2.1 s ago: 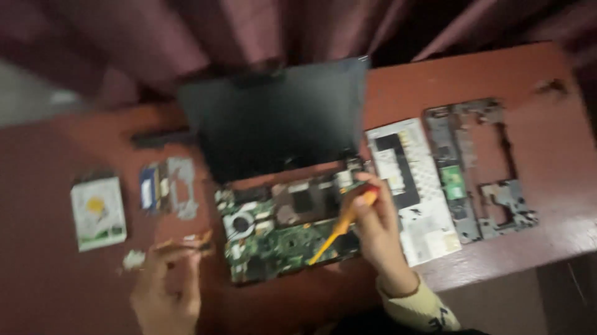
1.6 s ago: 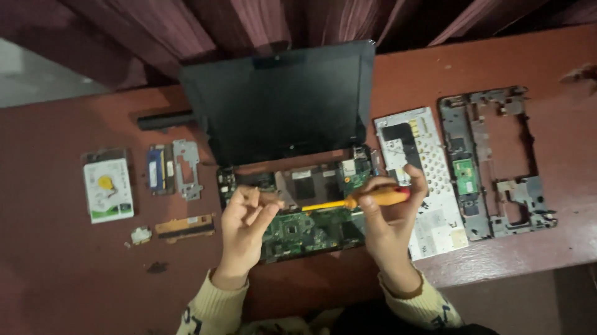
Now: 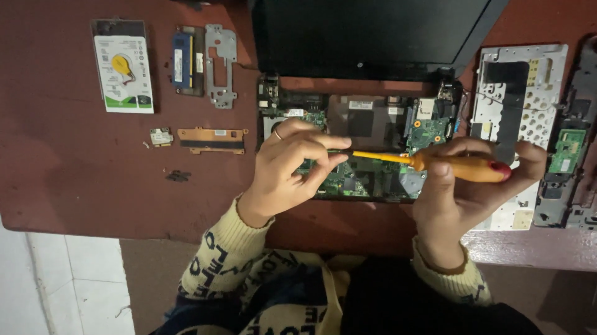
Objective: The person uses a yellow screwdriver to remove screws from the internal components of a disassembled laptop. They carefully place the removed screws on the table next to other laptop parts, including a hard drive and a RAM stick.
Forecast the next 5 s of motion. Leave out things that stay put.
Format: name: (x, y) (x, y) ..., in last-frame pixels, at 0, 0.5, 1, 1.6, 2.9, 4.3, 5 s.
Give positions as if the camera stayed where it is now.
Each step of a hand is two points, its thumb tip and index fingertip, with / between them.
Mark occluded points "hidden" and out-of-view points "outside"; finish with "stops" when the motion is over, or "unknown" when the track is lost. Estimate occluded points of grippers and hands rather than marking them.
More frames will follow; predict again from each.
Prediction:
yellow screwdriver with red cap: (431, 164) (472, 239) (491, 241) (403, 191) (258, 178) stops
small black screw: (346, 152) (391, 202) (400, 203) (326, 198) hidden hidden hidden
left hand: (347, 160)/(324, 165) (363, 183)/(355, 183) (245, 164)/(265, 154) (262, 204)/(253, 186) (261, 194)/(242, 156) (257, 190)/(270, 170) (266, 172)/(265, 172)
right hand: (440, 153)/(511, 150) (500, 234)/(559, 249) (552, 271)/(547, 240) (423, 186)/(469, 156) (235, 190)/(293, 191) (226, 190)/(285, 193) (230, 169)/(284, 189)

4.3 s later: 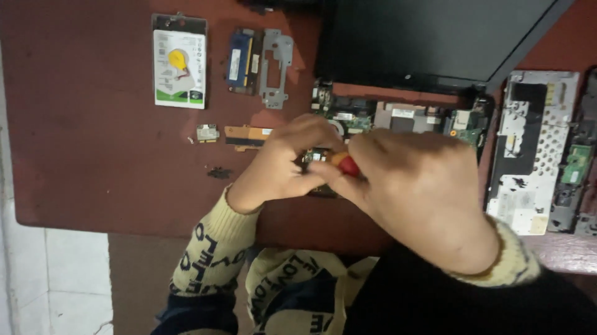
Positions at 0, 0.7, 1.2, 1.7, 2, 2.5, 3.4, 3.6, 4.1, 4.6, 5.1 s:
yellow screwdriver with red cap: (343, 163) (343, 162) (341, 166) (339, 170) (343, 160) (345, 162) (388, 134) (381, 133) (401, 134) (479, 125) (512, 141)
small black screw: hidden hidden hidden hidden hidden hidden hidden hidden hidden (334, 144) (412, 139)
left hand: (343, 172)/(346, 156) (345, 157)/(341, 158) (344, 159)/(364, 152) (344, 184)/(357, 136) (343, 166)/(343, 149) (338, 158)/(355, 152) (208, 171)/(203, 159) (212, 167)/(208, 160) (218, 159)/(215, 159) (324, 144)/(321, 148) (407, 139)/(394, 131)
right hand: (312, 171)/(369, 175) (313, 152)/(370, 171) (357, 179)/(338, 158) (338, 164)/(355, 160) (319, 185)/(363, 152) (342, 168)/(343, 152) (377, 130)/(397, 121) (374, 132)/(402, 110) (393, 131)/(443, 113) (485, 121)/(532, 107) (521, 138)/(577, 121)

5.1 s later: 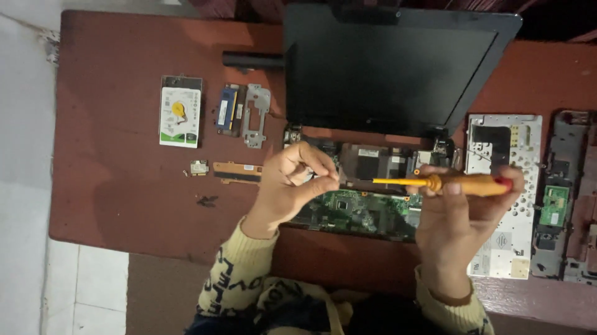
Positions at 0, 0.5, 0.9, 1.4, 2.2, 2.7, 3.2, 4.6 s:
yellow screwdriver with red cap: (443, 184) (435, 197) (434, 209) (556, 184) (533, 132) (530, 156) (506, 171) (490, 143)
small black screw: (340, 181) (354, 185) (357, 184) (468, 162) (468, 116) (465, 132) (456, 143) hidden
left hand: (336, 181)/(323, 175) (349, 187)/(331, 180) (356, 184)/(339, 177) (419, 220)/(420, 189) (427, 164)/(429, 147) (423, 159)/(438, 138) (423, 160)/(439, 138) (452, 172)/(501, 163)
right hand: (450, 182)/(497, 169) (445, 197)/(496, 195) (442, 211)/(499, 220) (567, 180)/(556, 202) (529, 131)/(586, 105) (519, 150)/(547, 145) (494, 162)/(491, 164) (510, 168)/(514, 128)

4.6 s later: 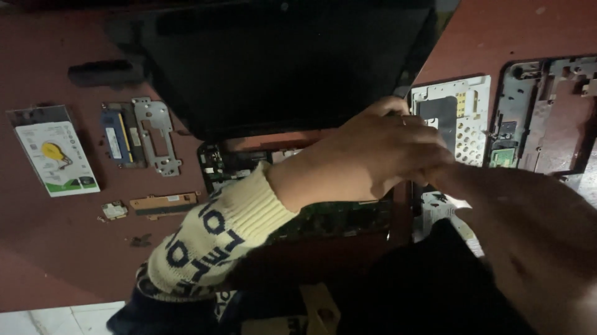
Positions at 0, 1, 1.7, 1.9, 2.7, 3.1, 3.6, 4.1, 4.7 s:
yellow screwdriver with red cap: (433, 175) (426, 164) (437, 167) (436, 161) (399, 195) (454, 172) (439, 270) (254, 267) (238, 247)
left hand: (399, 178)/(450, 170) (409, 175)/(463, 136) (420, 164)/(460, 155) (451, 180)/(446, 156) (344, 243)/(328, 186) (209, 282)/(203, 254) (124, 284)/(103, 269) (102, 273)/(93, 258) (110, 247)/(110, 251)
right hand: (456, 204)/(459, 160) (445, 178)/(443, 166) (454, 184)/(445, 168) (446, 168)/(454, 157) (406, 189)/(389, 185) (447, 158)/(482, 170) (460, 283)/(493, 244) (251, 244)/(256, 220) (232, 223)/(240, 205)

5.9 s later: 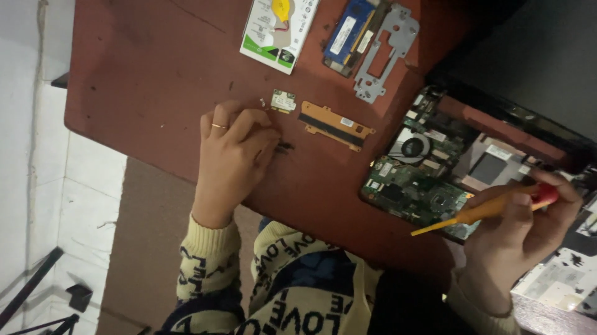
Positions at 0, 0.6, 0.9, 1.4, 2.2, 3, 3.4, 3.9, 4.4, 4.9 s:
yellow screwdriver with red cap: (481, 211) (502, 226) (502, 227) (500, 229) (506, 234) (558, 246) (555, 240) (569, 222) (566, 220) (563, 219)
small black screw: hidden hidden hidden hidden hidden hidden hidden (505, 206) (497, 210) (489, 203)
left hand: (272, 130)/(274, 139) (265, 140)/(275, 135) (271, 143)/(276, 137) (271, 136)/(267, 137) (280, 139)/(279, 140) (284, 142)/(281, 139) (360, 148)/(354, 142) (500, 204)/(486, 200) (495, 202)/(501, 193) (480, 200)/(486, 199)
right hand: (523, 191)/(531, 177) (545, 209)/(553, 195) (547, 211)/(555, 198) (542, 211)/(553, 197) (551, 218)/(560, 202) outside (596, 223)/outside outside outside (585, 230)/outside

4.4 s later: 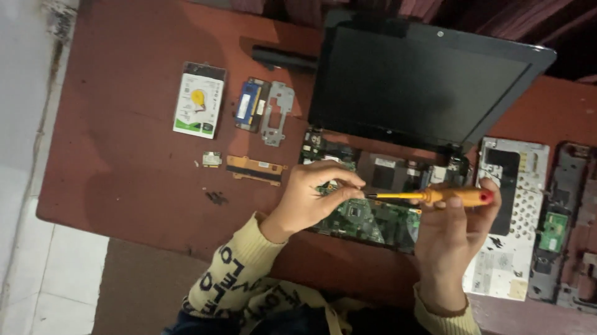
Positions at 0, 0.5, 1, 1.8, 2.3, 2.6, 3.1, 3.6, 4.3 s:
yellow screwdriver with red cap: (435, 196) (434, 196) (431, 196) (379, 147) (338, 129) (329, 128) (310, 122) (308, 109) (305, 121)
small black screw: (366, 195) (363, 193) (362, 191) (315, 147) (295, 126) (294, 122) hidden hidden hidden
left hand: (362, 189)/(363, 182) (359, 193)/(357, 189) (363, 196)/(358, 188) (314, 157)/(302, 151) (313, 157)/(307, 140) (320, 162)/(310, 140) (313, 154)/(312, 142) (309, 173)/(308, 146) (309, 127)/(317, 119)
right hand: (455, 197)/(482, 180) (449, 200)/(485, 185) (447, 200)/(487, 187) (391, 152)/(440, 130) (350, 131)/(367, 103) (336, 134)/(354, 108) (311, 130)/(309, 110) (318, 125)/(318, 90) (321, 135)/(295, 110)

